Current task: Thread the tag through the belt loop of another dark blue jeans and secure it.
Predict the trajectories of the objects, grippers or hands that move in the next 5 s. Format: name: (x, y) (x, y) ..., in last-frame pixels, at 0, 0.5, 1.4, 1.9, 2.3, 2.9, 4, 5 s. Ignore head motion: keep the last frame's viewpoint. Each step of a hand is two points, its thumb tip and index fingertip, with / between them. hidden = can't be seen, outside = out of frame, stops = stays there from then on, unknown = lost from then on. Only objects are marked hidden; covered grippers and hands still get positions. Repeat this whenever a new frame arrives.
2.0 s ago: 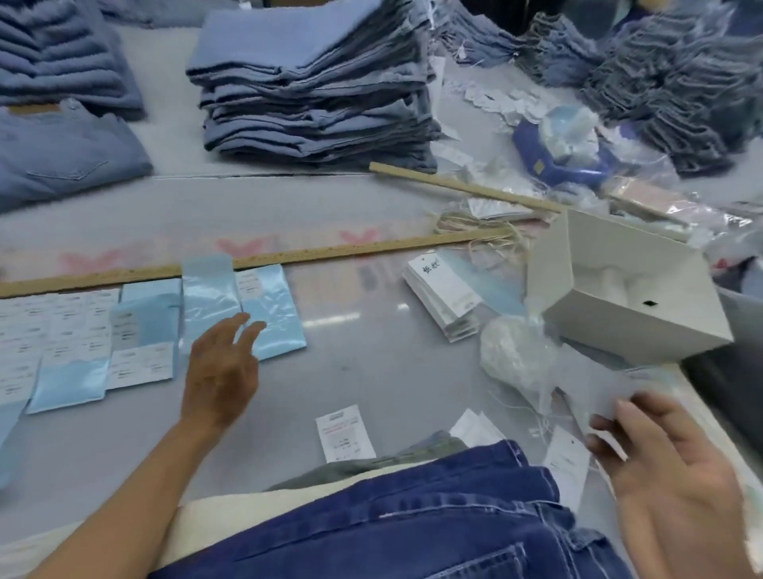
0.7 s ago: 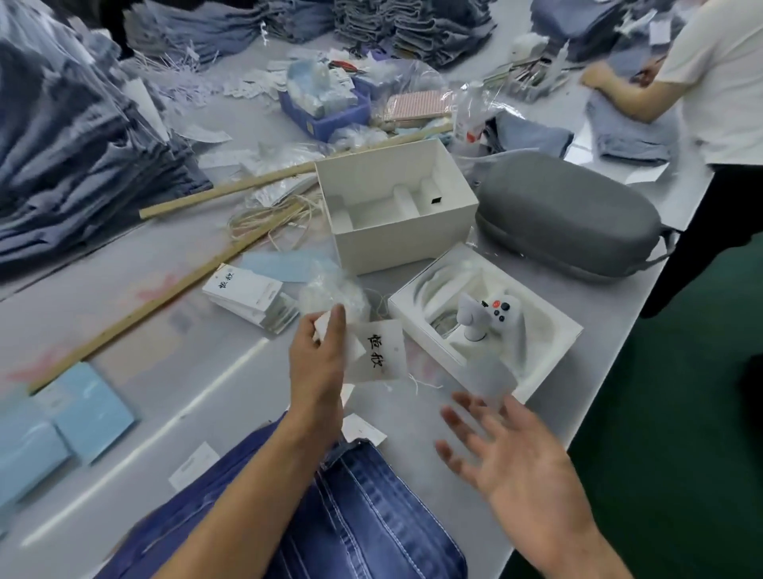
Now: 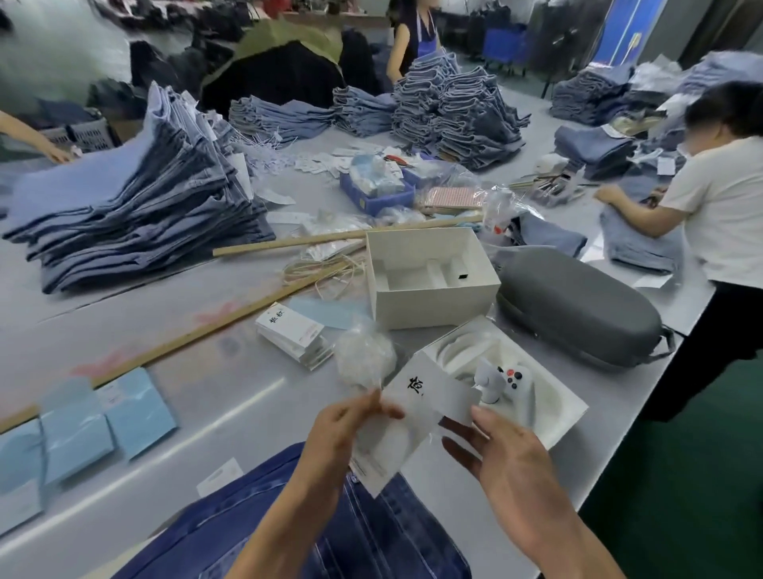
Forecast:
white hang tag: (396, 424) (377, 433) (374, 427) (355, 429) (382, 460) (313, 409) (320, 404) (365, 433)
small white size sticker: (457, 400) (454, 406) (373, 428) (355, 427) (380, 458) (316, 411) (324, 406) (365, 436)
white tag string: hidden hidden hidden hidden hidden (412, 415) (409, 410) (383, 356)
left hand: (378, 383)/(400, 411) (356, 430)/(375, 437) (353, 431)/(375, 416) (370, 448)/(357, 417) (400, 473)/(384, 432) (302, 397)/(313, 399) (317, 395)/(315, 391) (350, 419)/(348, 411)
right hand: (468, 411)/(453, 406) (458, 408)/(463, 400) (384, 450)/(387, 437) (386, 444)/(384, 418) (382, 419)/(389, 393) (431, 439)/(431, 428) (413, 410)/(421, 414) (374, 375)/(373, 370)

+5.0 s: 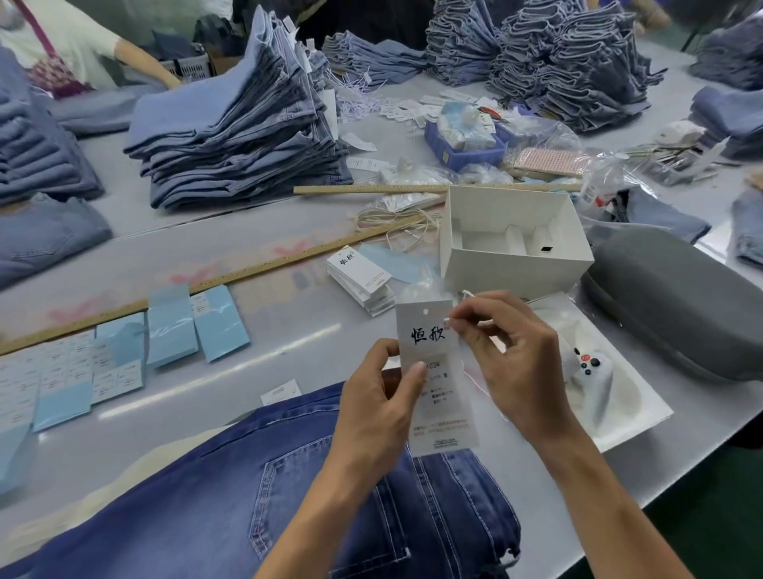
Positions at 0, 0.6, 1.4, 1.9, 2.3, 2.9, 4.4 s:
white hang tag: (434, 377) (446, 396) (450, 409) (426, 388) hidden hidden (484, 378)
small white size sticker: (434, 380) (443, 399) (426, 396) (416, 394) hidden hidden hidden
white tag string: (465, 304) (478, 314) (459, 330) hidden hidden hidden (390, 381)
left hand: (420, 361)/(420, 353) (435, 382)/(441, 359) (420, 342)/(425, 341) (418, 306)/(413, 314) (472, 301)/(468, 302) (423, 398)/(419, 407) (351, 341)/(360, 342)
right hand: (453, 322)/(453, 317) (447, 325)/(444, 322) (426, 348)/(428, 338) (508, 319)/(528, 292) (474, 317)/(475, 305) (428, 414)/(438, 425) (458, 411)/(453, 389)

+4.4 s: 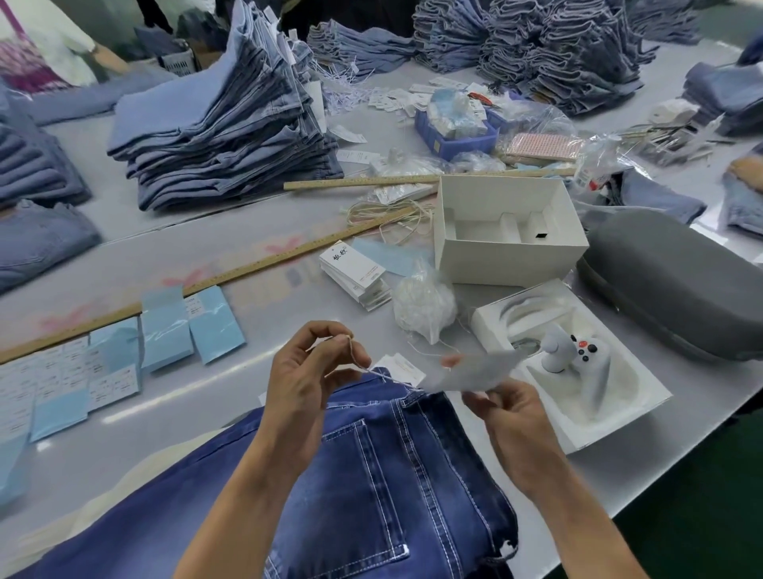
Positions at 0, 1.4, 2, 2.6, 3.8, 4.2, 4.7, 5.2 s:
white hang tag: (475, 372) (420, 490) (416, 494) (382, 469) (317, 469) stops
white tag string: (384, 377) (435, 399) (435, 402) (432, 400) hidden hidden hidden hidden
left hand: (342, 339)/(351, 339) (429, 399)/(431, 382) (437, 401)/(425, 374) (445, 406)/(432, 379) (28, 430)/(35, 411) outside outside outside
right hand: (454, 404)/(447, 383) (447, 402)/(443, 391) (442, 405)/(435, 393) (446, 409)/(442, 399) (52, 448)/(39, 430) outside outside outside

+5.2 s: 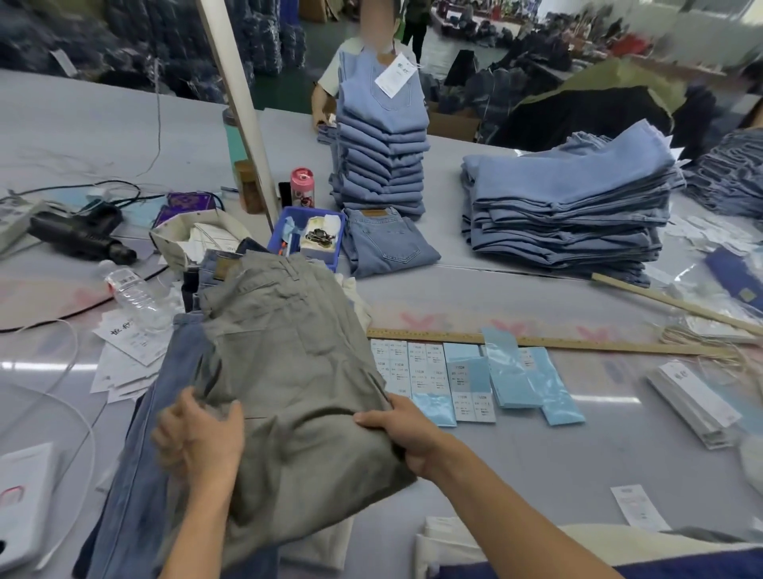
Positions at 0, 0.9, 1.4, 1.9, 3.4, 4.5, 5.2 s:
olive gray trousers: (292, 394) (438, 318) outside outside outside outside outside
left hand: (239, 407)/(197, 401) (395, 295)/(363, 315) outside outside outside/(535, 557) outside outside
right hand: (352, 419)/(359, 398) (519, 294)/(496, 299) outside outside outside outside outside

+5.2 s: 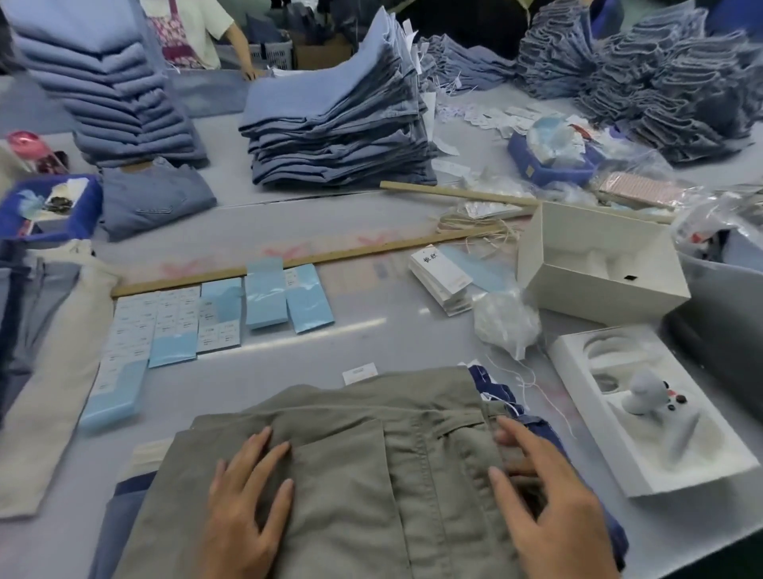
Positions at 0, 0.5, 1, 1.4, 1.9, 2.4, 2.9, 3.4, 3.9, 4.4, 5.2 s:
olive gray trousers: (358, 489) (349, 518) (344, 548) (333, 552) (340, 548) (330, 531) (248, 390) stops
blue label backing strip: (265, 294) (265, 294) (265, 294) (265, 294) (265, 294) (265, 294) (265, 294) (265, 294) (274, 298) (271, 366) (289, 379)
left hand: (294, 476)/(283, 446) (490, 523)/(495, 491) (465, 483)/(472, 490) (452, 497)/(460, 498) (450, 506)/(459, 507) (478, 435)/(483, 430) (317, 331)/(321, 326) (257, 311)/(247, 303) (253, 328)/(249, 312) (241, 362)/(248, 349) (262, 387)/(267, 362)
right hand: (482, 483)/(485, 426) outside outside/(457, 522) outside outside/(423, 571) outside/(411, 551) (449, 436)/(418, 425) (284, 304)/(291, 298) (281, 311)/(277, 306) (310, 359)/(291, 373) (301, 345)/(306, 333)

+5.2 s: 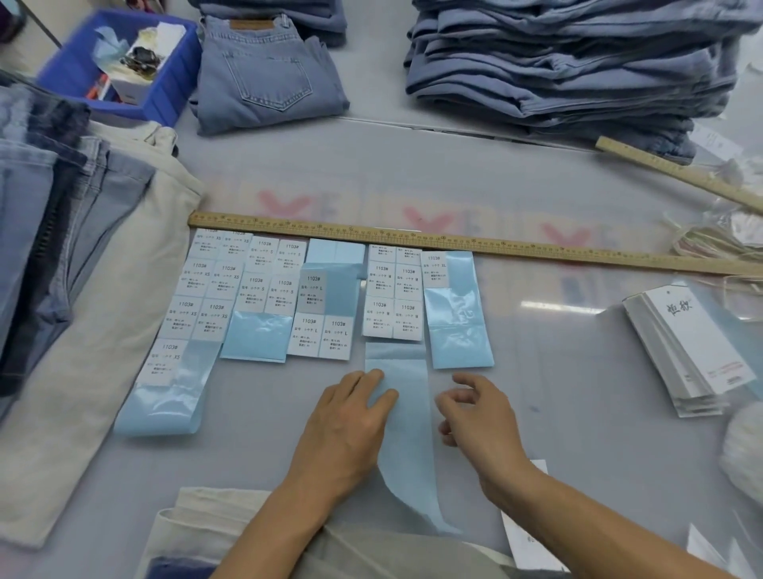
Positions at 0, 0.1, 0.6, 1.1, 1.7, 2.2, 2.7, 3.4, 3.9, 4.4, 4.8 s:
blue label backing strip: (408, 436) (409, 436) (429, 422) (427, 442) (390, 460) (414, 418) (448, 450) (525, 525) outside hidden hidden
left hand: (367, 433)/(383, 400) (367, 431)/(384, 398) (419, 328)/(428, 303) (422, 343)/(431, 310) (424, 338)/(431, 306) (422, 341)/(423, 303) (422, 340)/(425, 303) (422, 339)/(426, 302) (424, 340)/(427, 310) (393, 343)/(401, 330) (381, 340)/(386, 338)
right hand: (441, 395)/(450, 373) (424, 389)/(434, 382) (415, 389)/(428, 407) (415, 390)/(425, 408) (410, 401)/(423, 433) (425, 375)/(429, 385) unknown

